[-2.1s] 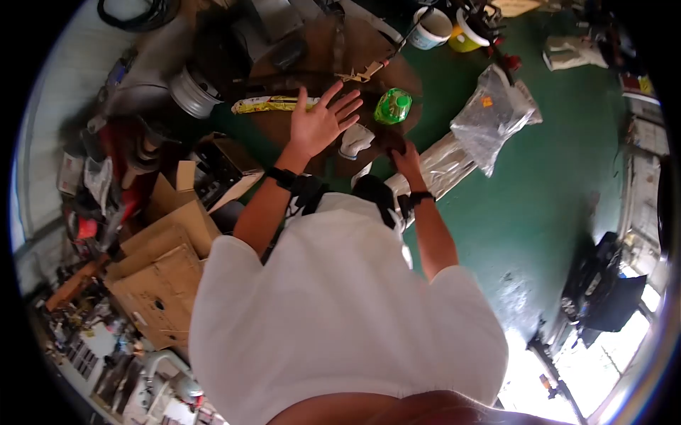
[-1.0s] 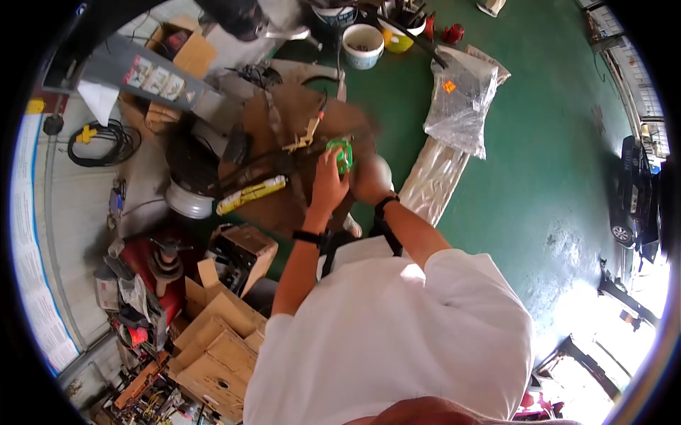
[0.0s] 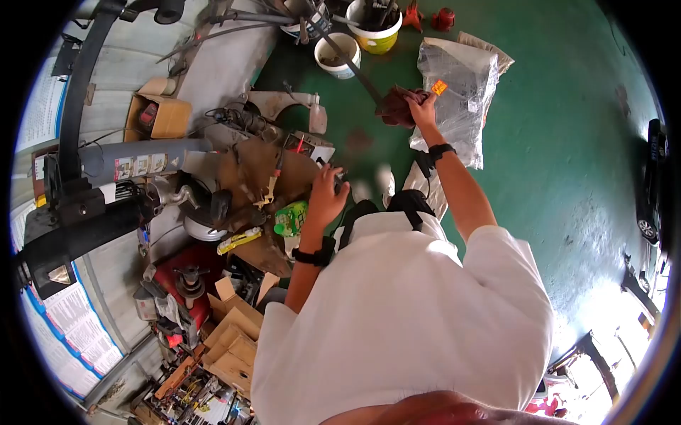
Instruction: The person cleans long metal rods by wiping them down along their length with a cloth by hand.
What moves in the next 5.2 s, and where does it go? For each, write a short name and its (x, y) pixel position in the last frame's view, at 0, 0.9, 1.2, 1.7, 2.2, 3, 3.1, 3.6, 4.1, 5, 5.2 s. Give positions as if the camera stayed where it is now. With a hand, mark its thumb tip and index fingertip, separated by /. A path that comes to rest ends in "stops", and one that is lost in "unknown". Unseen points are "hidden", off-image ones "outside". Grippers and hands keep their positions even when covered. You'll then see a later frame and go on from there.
dark red cloth: (398, 106) (360, 80) (371, 87) (385, 77) (389, 64) (376, 66) (381, 72) (364, 58) (376, 62) (368, 61) (363, 56)
long dark metal rod: (351, 66) (337, 47) (334, 42) (334, 31) (342, 32) (342, 33) (344, 35) (342, 36) (347, 41) (342, 44) (342, 45)
left hand: (347, 185)/(338, 169) (352, 74)/(353, 74) (358, 63)/(367, 71) (372, 57)/(375, 61) (381, 57)/(386, 64) (377, 77)/(376, 71) (383, 84)/(386, 75) (362, 73)/(361, 60) (369, 72)/(377, 45) (356, 75)/(359, 50) (352, 72)/(344, 57)
right hand: (405, 97)/(427, 91) (357, 90)/(367, 56) (367, 97)/(382, 77) (386, 90)/(392, 66) (386, 79)/(389, 50) (379, 78)/(374, 61) (384, 81)/(380, 67) (364, 67)/(369, 45) (372, 74)/(383, 48) (401, 106)/(403, 104) (401, 106)/(403, 104)

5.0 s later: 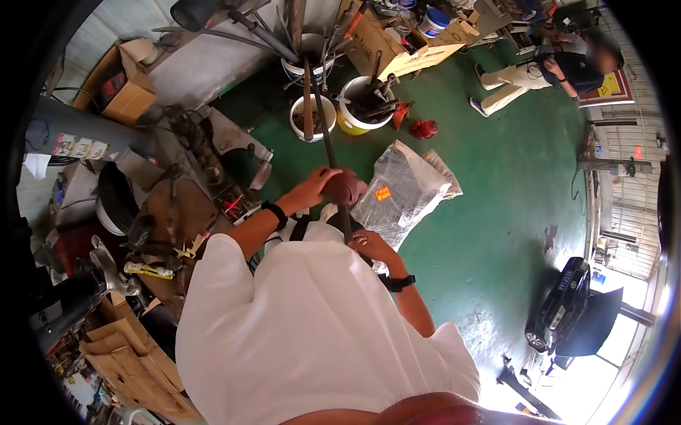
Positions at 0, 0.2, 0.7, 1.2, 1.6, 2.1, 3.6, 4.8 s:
dark red cloth: (344, 188) (341, 171) (344, 186) (333, 162) (340, 188) (351, 238) (343, 186) (347, 213)
long dark metal rod: (330, 151) (329, 148) (332, 152) (334, 171) (333, 153) (341, 163) (338, 132) (339, 140)
left hand: (325, 194)/(342, 175) (322, 181)/(323, 162) (329, 196)/(335, 174) (314, 171)/(333, 143) (331, 191)/(347, 171) (346, 248)/(366, 230) (325, 180)/(342, 174) (338, 173)/(337, 172)
right hand: (349, 245)/(352, 239) (349, 244)/(351, 239) (350, 244)/(352, 236) (348, 241)/(352, 214) (349, 240)/(351, 211) (344, 252)/(342, 245) (333, 203)/(349, 197) (338, 228)/(355, 216)

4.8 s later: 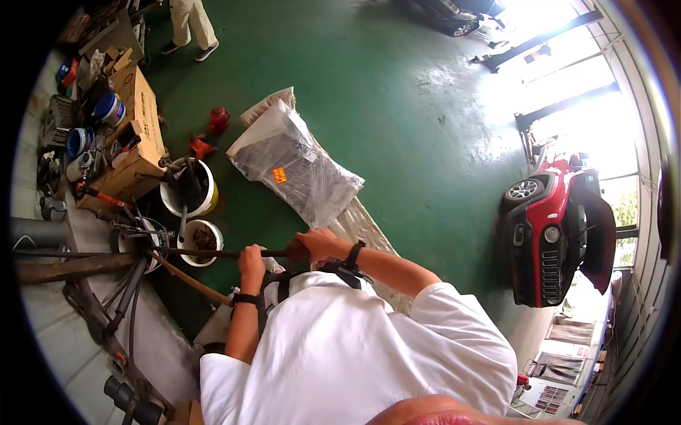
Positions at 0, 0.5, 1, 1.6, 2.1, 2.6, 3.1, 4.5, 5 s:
dark red cloth: (297, 252) (279, 250) (300, 213) (277, 225) (253, 236) (287, 228) (231, 242) (197, 286) (182, 258)
long dark metal rod: (226, 254) (219, 253) (223, 235) (216, 241) (210, 246) (214, 243) (195, 247) (187, 252) (187, 252)
long rusty brown bar: (189, 279) (189, 279) (189, 279) (189, 279) (190, 277) (187, 276) (188, 275) (184, 277) (203, 269)
left hand: (257, 254)/(257, 255) (255, 251)/(251, 249) (255, 237)/(242, 229) (219, 295)/(211, 292) (236, 292)/(226, 293) (235, 292)/(224, 297) (237, 290)/(224, 292) (209, 295)/(190, 277) (181, 259)/(175, 262)
right hand: (311, 262)/(301, 243) (292, 257)/(284, 240) (315, 215)/(307, 203) (290, 221)/(279, 213) (268, 235)/(257, 225) (299, 230)/(290, 218) (226, 243)/(228, 240) (208, 294)/(189, 274) (220, 295)/(214, 280)

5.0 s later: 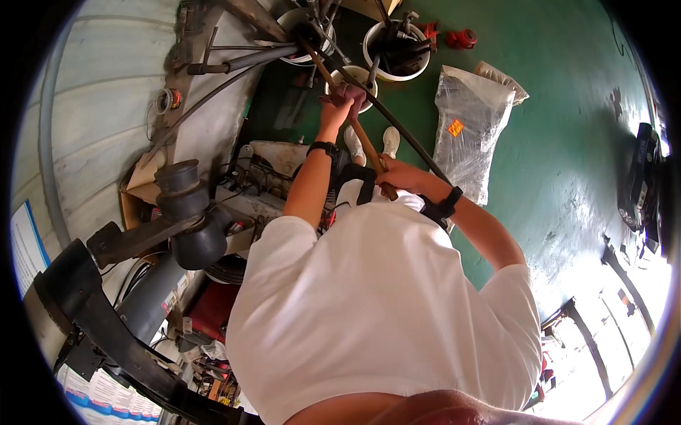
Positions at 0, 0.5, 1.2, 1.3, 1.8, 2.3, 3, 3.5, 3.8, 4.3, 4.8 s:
dark red cloth: (350, 98) (329, 78) (369, 91) (393, 106) (386, 112) (394, 106) (369, 91) (390, 139) (352, 72) (351, 67) (375, 85)
long rusty brown bar: (355, 125) (360, 90) (344, 71) (353, 76) (349, 70) (349, 64) (364, 84) (349, 72) (356, 72) (362, 65) (337, 54)
left hand: (350, 98)/(338, 92) (326, 79)/(343, 79) (362, 110)/(360, 70) (379, 127)/(374, 87) (395, 138)/(392, 96) (390, 93)/(394, 80) (370, 83)/(365, 70) (401, 124)/(402, 98) (350, 61)/(349, 51) (343, 48)/(345, 46) (389, 84)/(387, 75)
right hand: (373, 179)/(374, 158) (375, 111)/(369, 104) (411, 93)/(398, 106) (425, 97)/(409, 105) (410, 92)/(396, 76) (418, 85)/(410, 85) (406, 124)/(412, 129) (384, 105)/(390, 103) (369, 89)/(375, 87) (375, 55)/(387, 62) (367, 65)/(376, 68)

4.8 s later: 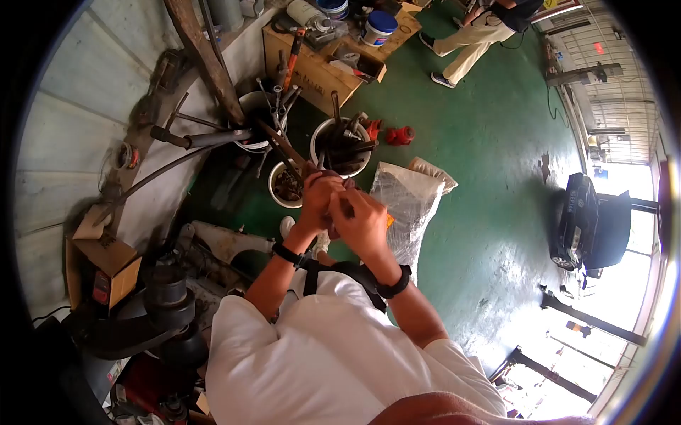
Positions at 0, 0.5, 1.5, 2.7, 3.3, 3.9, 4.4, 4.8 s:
dark red cloth: (332, 202) (293, 174) (289, 172) (394, 286) (418, 319) (402, 306) (407, 305) (405, 329)
long rusty brown bar: (299, 164) (310, 191) (301, 207) (333, 216) stops
left hand: (345, 202)/(343, 193) (298, 173)/(296, 155) (284, 151)/(288, 156) (392, 292)/(396, 278) (404, 323)/(417, 311) (386, 310)/(397, 294) (392, 305)/(398, 289) (398, 320)/(407, 312)
right hand: (335, 194)/(342, 196) (315, 211)/(323, 212) (323, 221)/(330, 225) (395, 313)/(400, 306) (421, 335)/(426, 329) (412, 319)/(416, 314) (415, 328)/(417, 325) (427, 342)/(431, 336)

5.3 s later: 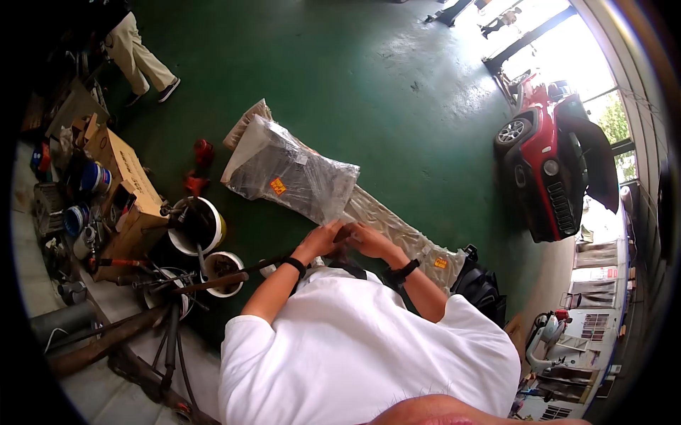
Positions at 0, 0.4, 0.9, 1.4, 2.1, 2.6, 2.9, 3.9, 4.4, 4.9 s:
dark red cloth: (342, 240) (330, 241) (271, 261) (236, 277) (231, 271) (216, 282) (221, 278) (215, 280) (225, 275) (225, 279)
long dark metal rod: (271, 261) (270, 261) (281, 258) (269, 267) (264, 267) (265, 268) (259, 268) (259, 266) (264, 266) (270, 267)
left hand: (345, 241)/(344, 227) (327, 246)/(332, 226) (272, 272)/(265, 258) (246, 277)/(238, 275) (241, 273)/(238, 267) (221, 279)/(212, 275) (228, 282)/(212, 275) (221, 284)/(211, 277) (222, 282)/(216, 273) (230, 286)/(217, 277)
right hand: (348, 241)/(346, 231) (343, 241)/(343, 228) (331, 242)/(328, 234) (331, 246)/(334, 243) (330, 242)/(331, 239) (326, 240)/(329, 239) (327, 238)/(331, 237) stops

